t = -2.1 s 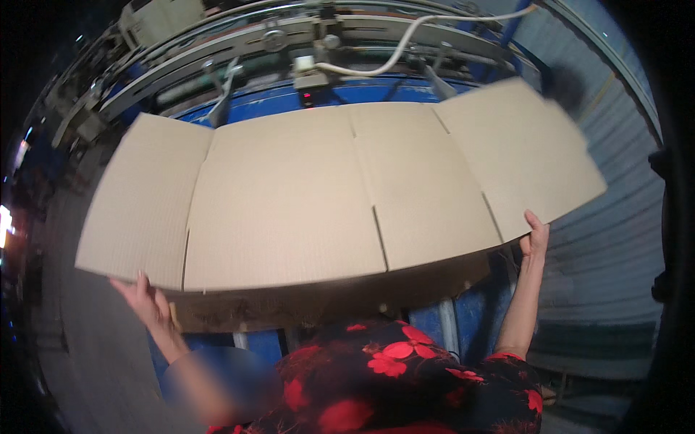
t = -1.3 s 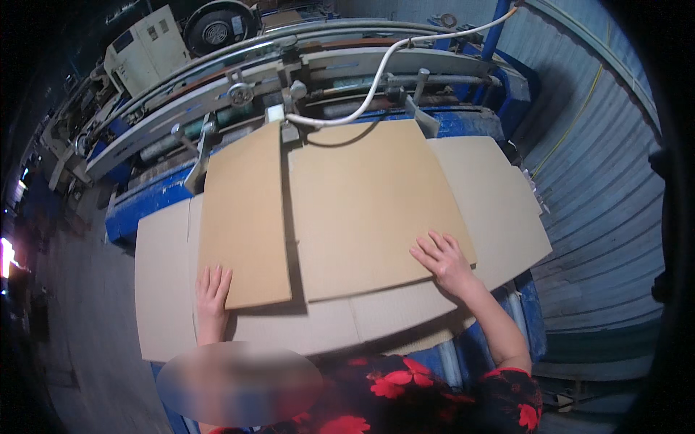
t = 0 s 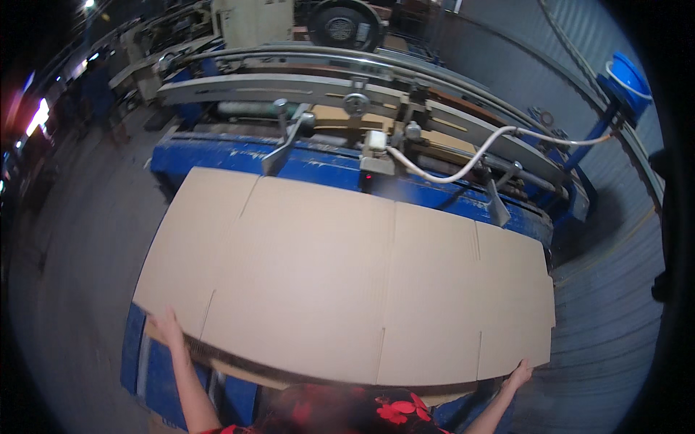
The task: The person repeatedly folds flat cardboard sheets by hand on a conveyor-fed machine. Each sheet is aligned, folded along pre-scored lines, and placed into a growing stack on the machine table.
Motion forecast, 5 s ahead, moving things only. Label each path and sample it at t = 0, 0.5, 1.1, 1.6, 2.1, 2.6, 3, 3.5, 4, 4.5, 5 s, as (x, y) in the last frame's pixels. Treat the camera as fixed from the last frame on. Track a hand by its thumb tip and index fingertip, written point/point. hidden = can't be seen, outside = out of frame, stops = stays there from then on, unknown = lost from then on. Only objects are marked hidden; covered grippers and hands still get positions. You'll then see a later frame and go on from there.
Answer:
flat cardboard box blank: (353, 280) (327, 289) (317, 305) (284, 289) (316, 302) (364, 317) (392, 280) (401, 251) (401, 248) (397, 234) (389, 171)
left hand: (168, 306)/(151, 307) (177, 295)/(165, 296) (158, 276)/(153, 276) (133, 271)/(116, 266) (190, 303)/(192, 294) (223, 348)/(223, 329) (250, 309)/(256, 283) (273, 313)/(284, 297) (268, 315)/(276, 303) (271, 277)/(288, 265) (294, 200)/(313, 184)
right hand: (527, 357)/(535, 358) (531, 349)/(534, 344) (372, 276)/(375, 254) (299, 268)/(299, 249) (482, 291)/(477, 281) (460, 380)/(455, 361) (462, 336)/(454, 317) (472, 317)/(463, 299) (472, 324)/(465, 306) (467, 305)/(458, 286) (464, 232)/(454, 214)

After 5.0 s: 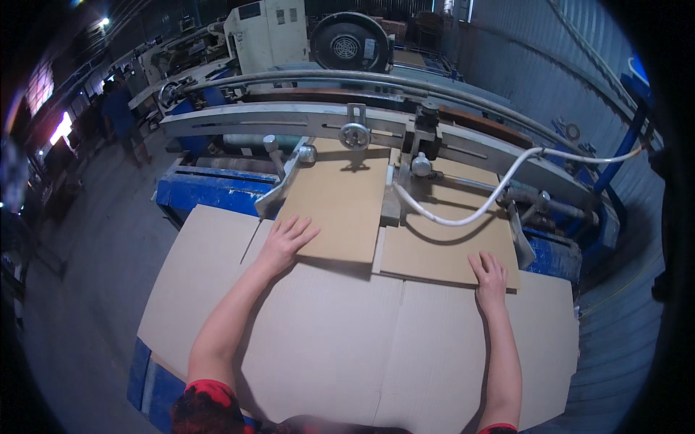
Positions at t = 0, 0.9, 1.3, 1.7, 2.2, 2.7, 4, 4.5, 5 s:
flat cardboard box blank: (396, 215) (371, 153) hidden hidden hidden hidden hidden hidden hidden
flat cardboard box blank: (358, 331) (316, 330) (300, 348) (352, 379) (351, 394) (379, 373) (367, 169) (367, 169) hidden
flat cardboard box blank: hidden hidden hidden hidden (531, 389) (531, 389) (344, 335) (341, 337) (366, 379)
left hand: (295, 244)/(315, 227) (188, 334)/(171, 343) (190, 332)/(171, 340) (167, 327)/(147, 320) (206, 370)/(203, 356) (249, 355)/(257, 340) (172, 334)/(154, 328) (169, 337)/(160, 333) (173, 327)/(155, 325)
right hand: (484, 275)/(473, 255) (532, 357)/(531, 354) (544, 352)/(538, 346) (560, 389)/(558, 380) outside/(461, 421) (456, 401)/(450, 382) (541, 399)/(555, 397) (540, 394)/(539, 402) (555, 389)/(555, 378)

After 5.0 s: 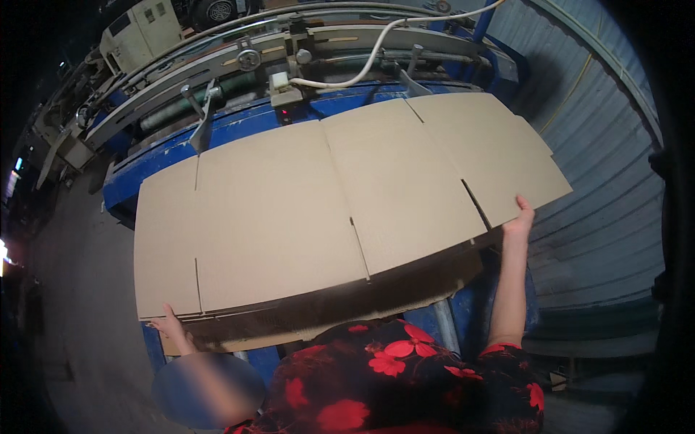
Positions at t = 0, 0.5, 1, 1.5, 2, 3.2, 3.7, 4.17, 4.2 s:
flat cardboard box blank: (326, 206) (304, 192) (300, 219) (330, 166) (312, 110) (283, 55) hidden hidden hidden
flat cardboard box blank: hidden hidden hidden (348, 270) (348, 270) (294, 206) (295, 205) (324, 208) (325, 202)
left hand: (164, 302)/(150, 314) (175, 300)/(168, 298) (174, 308)/(166, 300) (219, 249)/(219, 222) (222, 176)/(235, 153) (158, 309)/(150, 329) (128, 290)/(119, 285) (217, 287)/(207, 262) (219, 280)/(211, 255)
right hand: (517, 194)/(512, 187) (537, 171)/(534, 166) (515, 221)/(516, 210) (446, 209)/(424, 190) (409, 139)/(390, 128) (519, 214)/(525, 214) (512, 202)/(510, 196) (458, 251)/(443, 231) (457, 244)/(439, 224)

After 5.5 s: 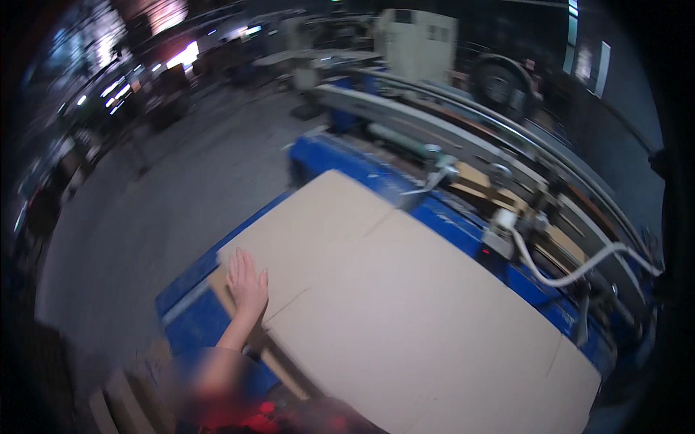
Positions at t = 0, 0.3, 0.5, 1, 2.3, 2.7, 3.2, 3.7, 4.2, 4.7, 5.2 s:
flat cardboard box blank: (402, 315) (398, 310) (403, 316) (394, 339) (499, 273) (506, 216) (506, 216) hidden hidden hidden hidden
flat cardboard box blank: hidden hidden hidden hidden (414, 355) (414, 355) (396, 322) (390, 317) (421, 388) (483, 344) (515, 261)
left hand: (272, 274)/(254, 255) (267, 273)/(242, 266) (262, 266)/(245, 263) (261, 229)/(227, 196) (391, 253)/(414, 241) (409, 245)/(420, 230) (262, 278)/(238, 270) (250, 244)/(229, 220) (268, 325)/(269, 308) (340, 298)/(375, 291) (408, 240)/(434, 232)
right hand: outside outside outside outside (547, 370)/(547, 353) (567, 356)/(571, 339) outside outside outside (506, 427)/(510, 404) (548, 348)/(547, 328)

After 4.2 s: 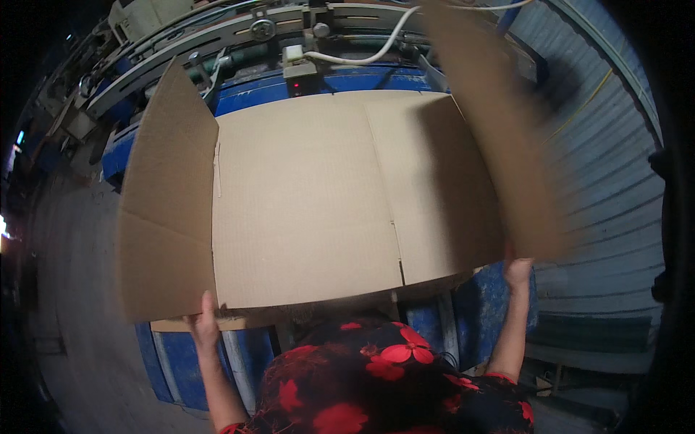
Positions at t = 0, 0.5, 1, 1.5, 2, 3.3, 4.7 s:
flat cardboard box blank: (337, 195) (348, 128) (322, 66) (302, 34) (302, 34) hidden hidden
flat cardboard box blank: hidden (325, 193) (325, 193) (325, 193) (318, 188) (329, 178) (340, 187)
left hand: (203, 292)/(190, 280) (225, 216)/(239, 181) (235, 134)/(248, 110) (183, 227)/(171, 215) (167, 280)/(154, 296) (139, 263)/(135, 271) (154, 272)/(155, 265)
right hand: (505, 239)/(508, 221) (456, 181)/(436, 162) (425, 110)/(408, 97) (483, 156)/(482, 139) (514, 211)/(527, 216) (509, 210)/(524, 203) (516, 224)/(522, 213)

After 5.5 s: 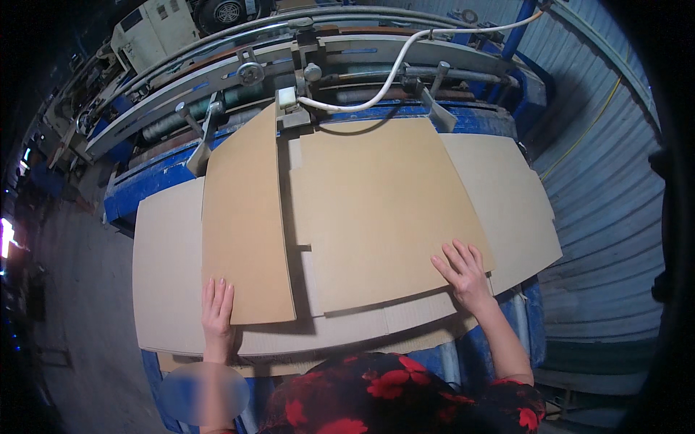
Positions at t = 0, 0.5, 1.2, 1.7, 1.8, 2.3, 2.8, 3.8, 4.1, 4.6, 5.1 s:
flat cardboard box blank: (331, 217) (334, 211) (329, 211) (331, 183) (329, 174) (315, 118) (303, 84) hidden hidden hidden hidden
flat cardboard box blank: (353, 325) (353, 325) (353, 325) (353, 325) (353, 325) (353, 325) (313, 243) (349, 301) (345, 289) (328, 177) (300, 101)
left hand: (228, 307)/(234, 286) (234, 307)/(239, 289) (231, 299)/(235, 281) (228, 261)/(239, 241) (228, 249)/(239, 230) (236, 172)/(240, 149) (174, 334)/(160, 337) (146, 326)/(142, 313) (226, 342)/(211, 324) (221, 251)/(230, 228) (231, 183)/(232, 157)
right hand: (454, 273)/(435, 256) (451, 270)/(437, 255) (462, 261)/(446, 247) (448, 231)/(428, 217) (445, 221)/(423, 207) (416, 142)/(400, 129) (536, 264)/(546, 267) (526, 258)/(528, 248) (478, 305)/(474, 286) (446, 215)/(425, 200) (426, 142)/(411, 122)

